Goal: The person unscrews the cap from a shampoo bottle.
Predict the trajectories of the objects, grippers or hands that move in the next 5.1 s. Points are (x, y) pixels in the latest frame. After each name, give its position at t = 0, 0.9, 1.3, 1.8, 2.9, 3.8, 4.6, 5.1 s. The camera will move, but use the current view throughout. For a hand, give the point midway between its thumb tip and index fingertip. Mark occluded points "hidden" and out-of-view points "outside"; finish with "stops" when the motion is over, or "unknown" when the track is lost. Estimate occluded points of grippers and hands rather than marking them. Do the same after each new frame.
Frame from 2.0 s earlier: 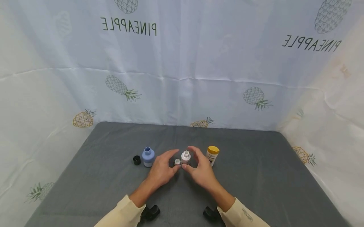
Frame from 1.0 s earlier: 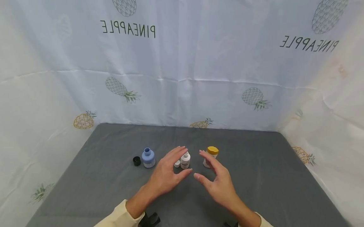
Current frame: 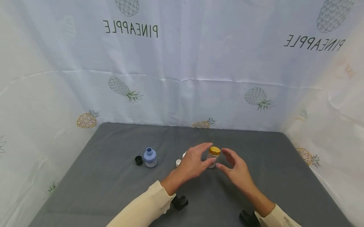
left hand: (215, 153) (220, 152) (221, 150) (221, 145) (215, 151) (217, 153) (216, 152) (209, 147)
right hand: (220, 159) (210, 160) (210, 157) (213, 155) (206, 165) stops

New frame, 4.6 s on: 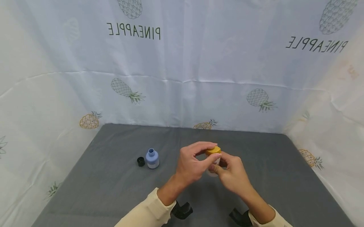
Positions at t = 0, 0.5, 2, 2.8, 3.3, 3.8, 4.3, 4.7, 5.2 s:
white oval shampoo bottle: (214, 165) (213, 168) (213, 169) (212, 171) (209, 178) (210, 174) (210, 172) (211, 174) (210, 176)
golden yellow oval cap: (214, 150) (214, 152) (214, 153) (214, 154) (211, 161) (212, 158) (211, 157) (213, 158) (212, 160)
left hand: (219, 153) (211, 148) (215, 152) (213, 146) (212, 157) (214, 160) (219, 159) (210, 152) (214, 160)
right hand: (208, 163) (208, 164) (208, 168) (208, 169) (206, 178) (205, 172) (205, 169) (206, 172) (206, 175)

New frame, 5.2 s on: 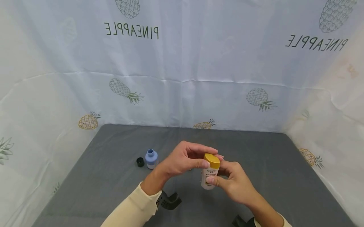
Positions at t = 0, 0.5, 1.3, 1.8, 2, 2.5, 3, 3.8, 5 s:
golden yellow oval cap: (212, 160) (213, 158) (211, 160) (211, 161) (211, 160) (210, 160) (211, 160) (211, 157) (210, 151)

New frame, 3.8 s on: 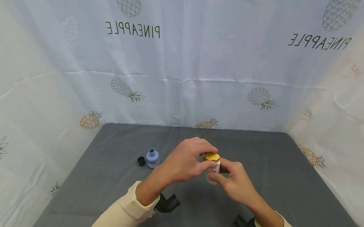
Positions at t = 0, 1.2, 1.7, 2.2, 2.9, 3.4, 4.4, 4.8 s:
white oval shampoo bottle: (213, 172) (213, 170) (215, 170) (217, 169) (220, 168) (222, 167) (226, 164) (228, 162)
golden yellow oval cap: (212, 156) (211, 151) (210, 146) (205, 138) (205, 143) (207, 150) (210, 154) (213, 156)
left hand: (217, 162) (215, 156) (214, 149) (211, 139) (208, 145) (210, 152) (214, 155) (217, 158)
right hand: (206, 173) (207, 172) (209, 172) (212, 171) (215, 169) (217, 168) (222, 165) (223, 163)

